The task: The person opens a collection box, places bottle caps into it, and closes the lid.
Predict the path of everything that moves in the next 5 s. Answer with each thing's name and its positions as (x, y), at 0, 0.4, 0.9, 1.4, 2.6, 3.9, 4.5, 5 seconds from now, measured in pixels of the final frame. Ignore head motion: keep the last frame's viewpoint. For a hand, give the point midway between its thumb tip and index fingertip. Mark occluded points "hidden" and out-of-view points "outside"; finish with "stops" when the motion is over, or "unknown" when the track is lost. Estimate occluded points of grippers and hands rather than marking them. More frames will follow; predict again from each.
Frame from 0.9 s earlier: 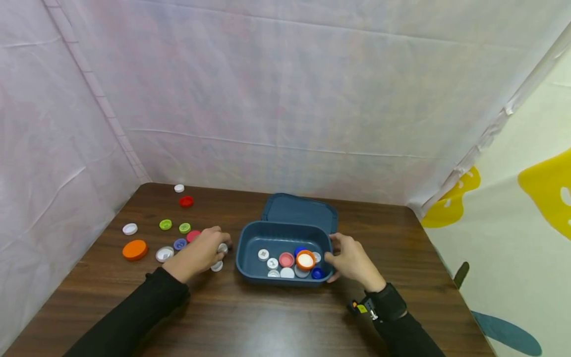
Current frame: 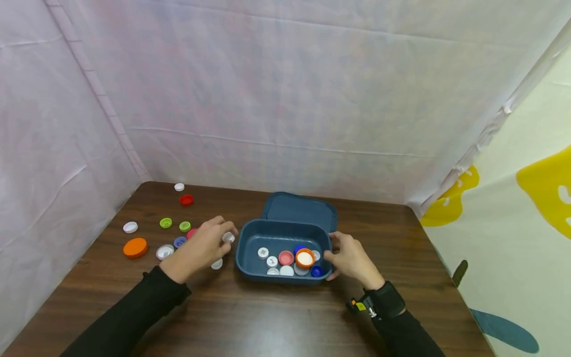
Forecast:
white bottle cap: (228, 238) (247, 243) (257, 269) stops
pinkish-red bottle cap: (192, 233) (192, 233) (192, 233) (192, 233) (197, 234) (239, 237) (259, 262) (259, 262)
left hand: (233, 239) (250, 247) (261, 260) (247, 244) (202, 237) (244, 240) (258, 253) (241, 238)

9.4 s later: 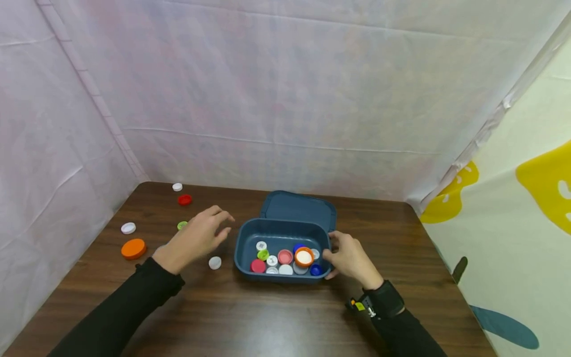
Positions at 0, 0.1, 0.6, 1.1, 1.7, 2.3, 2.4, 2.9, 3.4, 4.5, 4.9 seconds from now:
white bottle cap: (215, 263) (215, 263) (215, 262) (215, 260) (223, 237) (257, 250) (257, 251) (261, 256) stops
left hand: (231, 228) (227, 232) (225, 261) (219, 265) (229, 241) (262, 254) (262, 255) (246, 236) (214, 227) (189, 233) (193, 232)

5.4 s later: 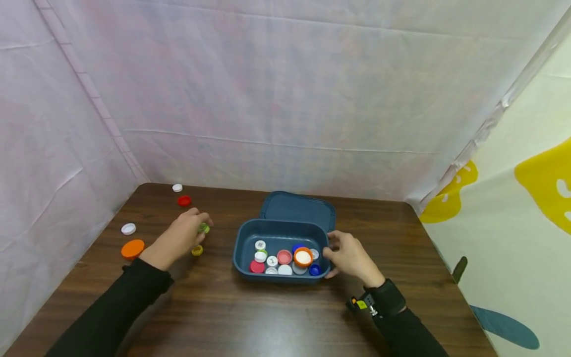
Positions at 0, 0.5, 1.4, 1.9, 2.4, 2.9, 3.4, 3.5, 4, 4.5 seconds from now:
green bottle cap: (204, 228) (234, 236) (271, 270) stops
left hand: (208, 232) (238, 239) (265, 257) (255, 245) (233, 234) (201, 227) (160, 223) (152, 224) (141, 229) (137, 232)

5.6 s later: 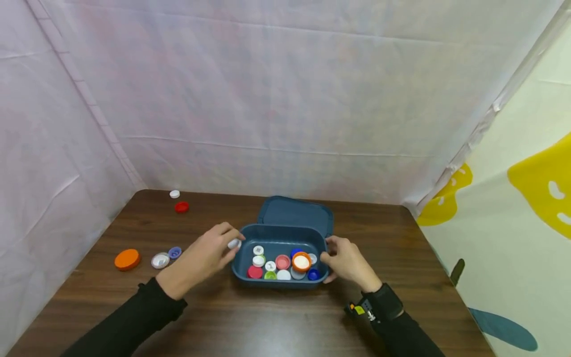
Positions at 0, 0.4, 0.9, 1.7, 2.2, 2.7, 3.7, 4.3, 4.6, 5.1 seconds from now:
white bottle cap: (234, 244) (254, 251) (246, 263) stops
large orange cap: (128, 259) (128, 259) (128, 259) (133, 256) (135, 255) (135, 256) (210, 233) (260, 259) stops
left hand: (239, 246) (253, 259) (231, 246) (168, 239) (137, 253) (133, 257) (215, 232) (264, 255) (257, 247) (225, 222)

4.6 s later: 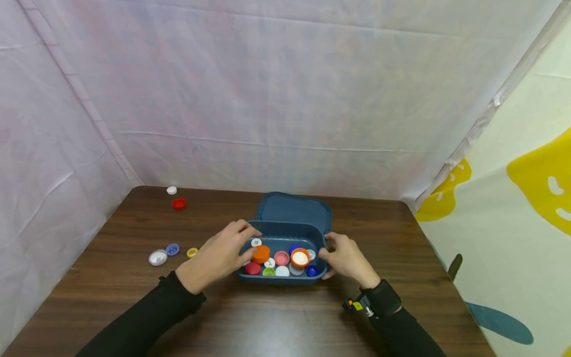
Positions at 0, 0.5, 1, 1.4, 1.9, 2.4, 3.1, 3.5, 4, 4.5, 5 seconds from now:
red bottle cap: (179, 203) (179, 203) (179, 203) (179, 203) (182, 210) (184, 216) (207, 218) (238, 232) (247, 258) stops
left hand: (256, 244) (223, 219) (196, 208) (187, 206) (184, 216) (184, 220) (211, 219) (242, 237) (250, 250) (229, 240) (189, 240)

